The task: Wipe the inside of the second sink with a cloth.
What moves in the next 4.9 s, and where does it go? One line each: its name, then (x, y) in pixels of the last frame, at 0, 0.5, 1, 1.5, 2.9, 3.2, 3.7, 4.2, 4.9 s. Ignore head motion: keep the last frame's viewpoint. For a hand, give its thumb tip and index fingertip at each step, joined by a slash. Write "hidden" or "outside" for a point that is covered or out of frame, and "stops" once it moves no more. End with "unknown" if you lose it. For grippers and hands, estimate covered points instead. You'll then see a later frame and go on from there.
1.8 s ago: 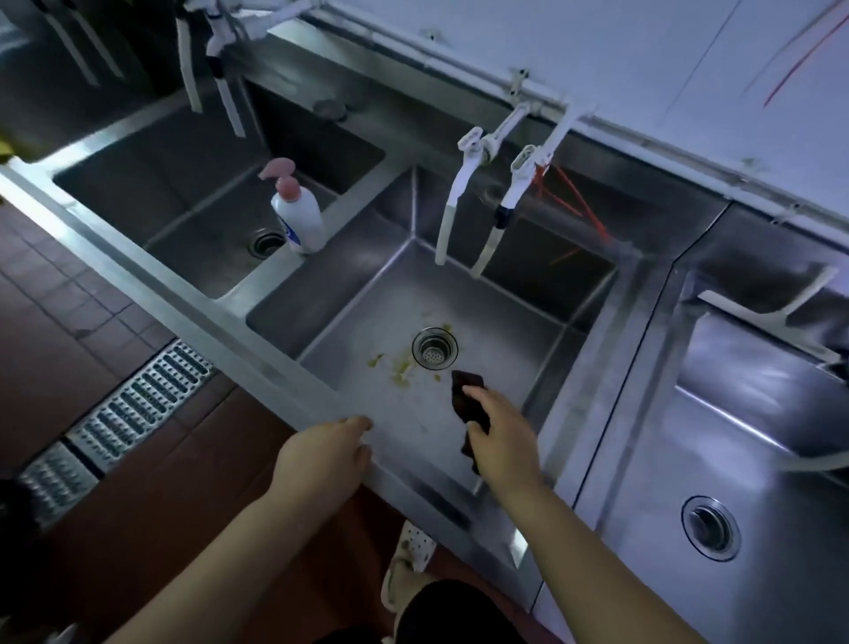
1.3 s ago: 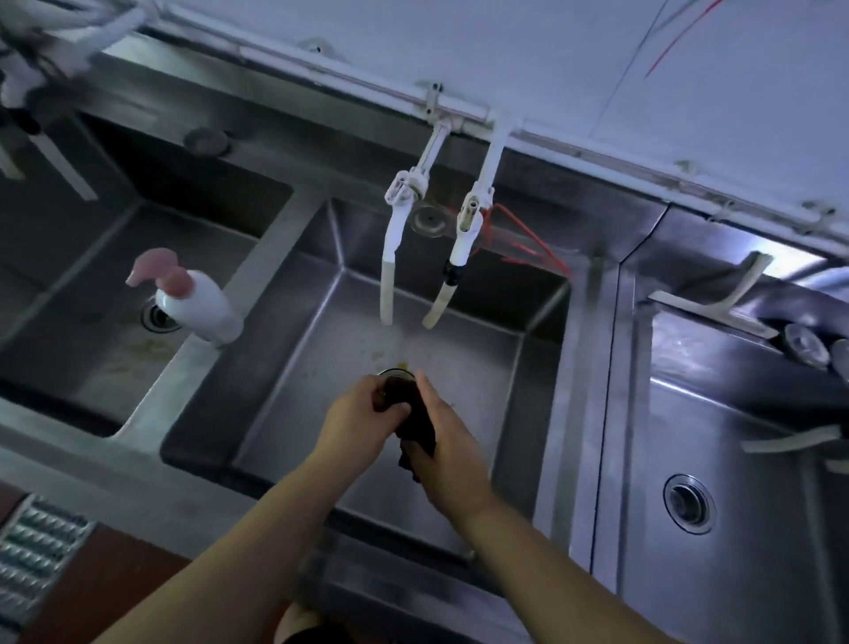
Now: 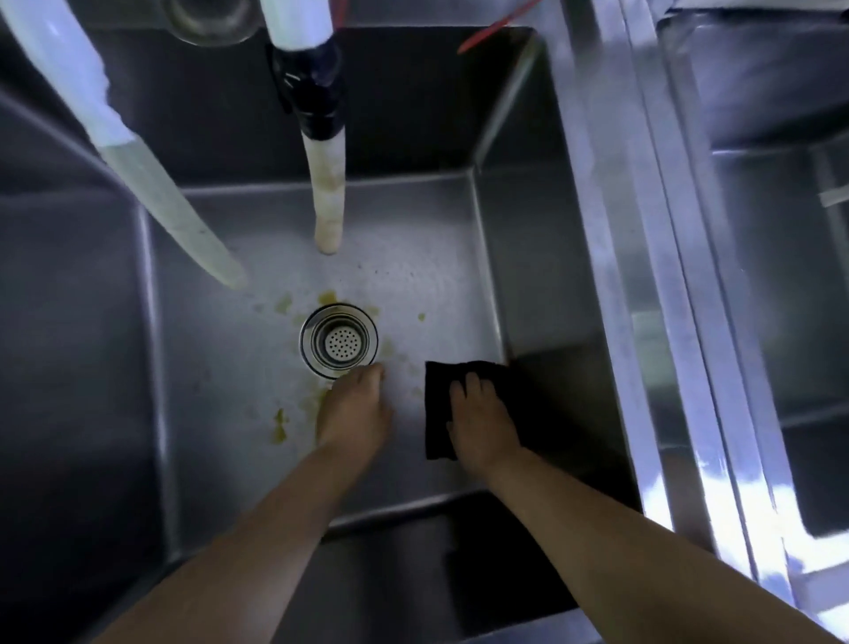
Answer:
dark brown cloth: (464, 405) (451, 254) (444, 245) (446, 394) (412, 322) (388, 252) (246, 316) (412, 228) (212, 233)
left hand: (378, 403)/(380, 366) (342, 387)/(312, 331) (331, 364)/(287, 326) (303, 386)/(287, 333) (251, 417)/(229, 352) (215, 427)/(195, 370) (206, 421)/(185, 374) (218, 412)/(195, 354) (184, 405)/(164, 365)
right hand: (453, 416)/(454, 376) (428, 251)/(448, 223) (423, 247)/(438, 208) (416, 412)/(422, 363) (386, 336)/(380, 292) (356, 260)/(367, 218) (219, 340)/(205, 295) (385, 236)/(395, 195) (176, 250)/(173, 204)

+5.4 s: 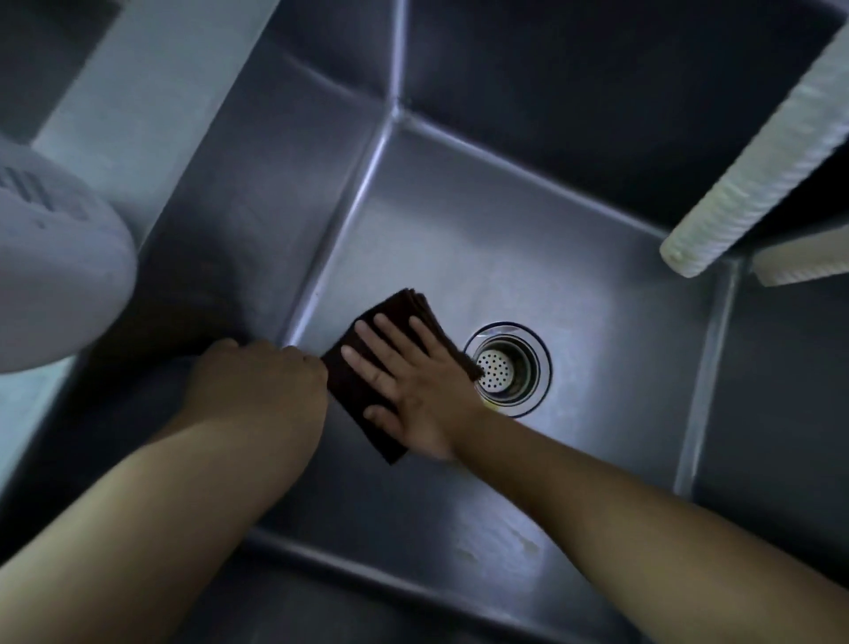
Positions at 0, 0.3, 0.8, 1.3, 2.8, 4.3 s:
dark brown cloth: (398, 372) (440, 194) (384, 280) (305, 456) (522, 545) (490, 332)
right hand: (372, 407)/(351, 346) (405, 213)/(410, 159) (336, 296)/(342, 238) (265, 518)/(236, 466) (502, 608)/(468, 546) (445, 352)/(457, 296)

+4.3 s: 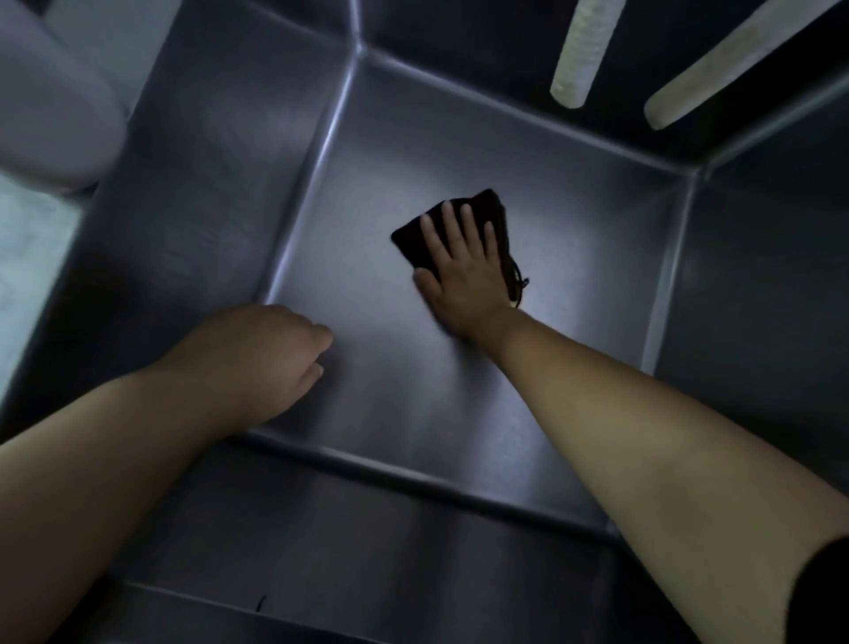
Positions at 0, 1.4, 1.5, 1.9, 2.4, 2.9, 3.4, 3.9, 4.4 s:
dark brown cloth: (460, 248) (540, 221) (578, 249) (501, 370) (575, 340) (555, 406) (565, 470) (601, 401) (640, 226)
left hand: (337, 354)/(328, 342) (324, 372)/(315, 353) (329, 373)/(322, 353) (356, 393)/(339, 383) (421, 341)/(446, 307) (416, 344)/(463, 303) (417, 358)/(468, 303) (418, 357)/(470, 300) (411, 352)/(465, 297)
right hand: (420, 269)/(428, 217) (504, 244)/(506, 198) (539, 262)/(548, 219) (465, 406)/(462, 355) (538, 362)/(543, 312) (507, 383)/(566, 367) (559, 410)/(607, 458) (577, 362)/(638, 393) (612, 212)/(644, 184)

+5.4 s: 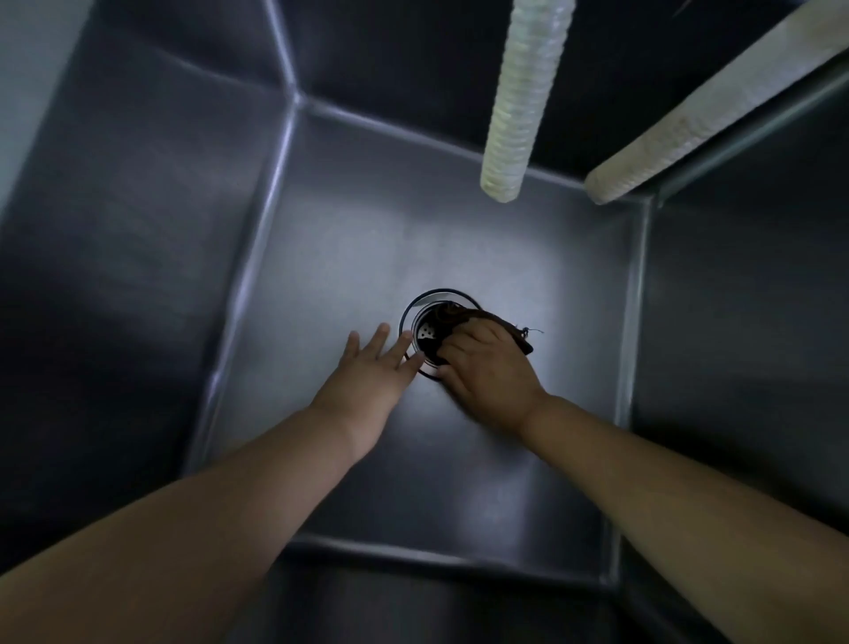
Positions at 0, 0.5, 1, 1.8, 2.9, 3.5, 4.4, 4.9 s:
dark brown cloth: (467, 332) (458, 330) (468, 337) (456, 326) (464, 334) (460, 336) (438, 341) (441, 339)
left hand: (371, 390)/(423, 336) (378, 397)/(422, 338) (373, 426)/(423, 333) stops
right hand: (443, 368)/(450, 365) (432, 366)/(420, 330) (481, 364)/(466, 342) (436, 375)/(443, 351) (418, 368)/(433, 349) (423, 385)/(429, 346) (406, 373)/(427, 330) (427, 360)/(424, 326)

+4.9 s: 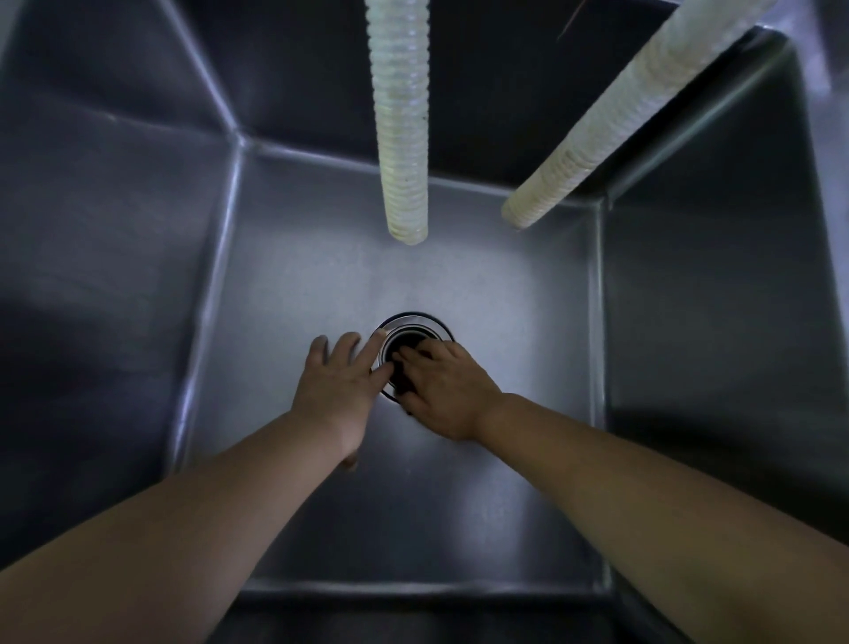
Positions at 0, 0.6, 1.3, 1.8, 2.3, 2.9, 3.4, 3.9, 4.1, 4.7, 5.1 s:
dark brown cloth: (409, 363) (408, 363) (467, 363) (466, 432) (309, 384) (499, 327) (342, 457) (377, 219) (448, 229) (434, 431) (412, 516)
left hand: (349, 463)/(389, 356) (352, 465)/(395, 355) (346, 463)/(392, 350) (307, 430)/(293, 353) (253, 395)/(237, 390) (255, 398)/(234, 400) (242, 409)/(232, 415) (247, 406)/(228, 408) (250, 409)/(226, 412) (262, 399)/(255, 388) (262, 415)/(255, 399)
right hand: (396, 386)/(392, 351) (381, 403)/(412, 370) (491, 353)/(494, 352) (452, 447)/(450, 387) (278, 426)/(289, 348) (462, 342)/(497, 291) (323, 503)/(306, 423) (342, 244)/(361, 181) (417, 245)/(443, 190) (401, 470)/(412, 390) (407, 575)/(382, 492)

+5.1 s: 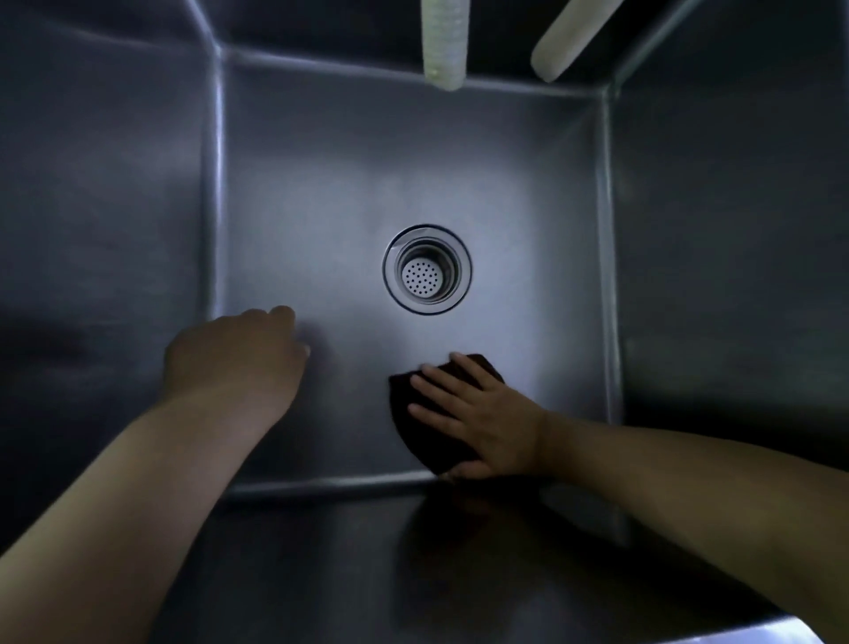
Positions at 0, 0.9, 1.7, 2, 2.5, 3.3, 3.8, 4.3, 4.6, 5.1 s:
dark brown cloth: (444, 412) (439, 122) (276, 282) (285, 398) (500, 388) (572, 337) (459, 413) (321, 458) (366, 480) hidden
left hand: (299, 322)/(287, 312) (301, 306)/(275, 302) (215, 378)/(195, 358) (184, 464)/(171, 424) (284, 412)/(274, 393) (322, 396)/(304, 387) (288, 370)/(274, 365) (263, 382)/(262, 368) (143, 555)/(152, 495) unknown
right hand: (446, 460)/(414, 394) (386, 133)/(447, 74) (260, 342)/(228, 268) (278, 453)/(230, 391) (498, 435)/(459, 376) (515, 361)/(563, 292) (453, 471)/(419, 406) (341, 460)/(308, 451) (371, 484)/(365, 501) unknown

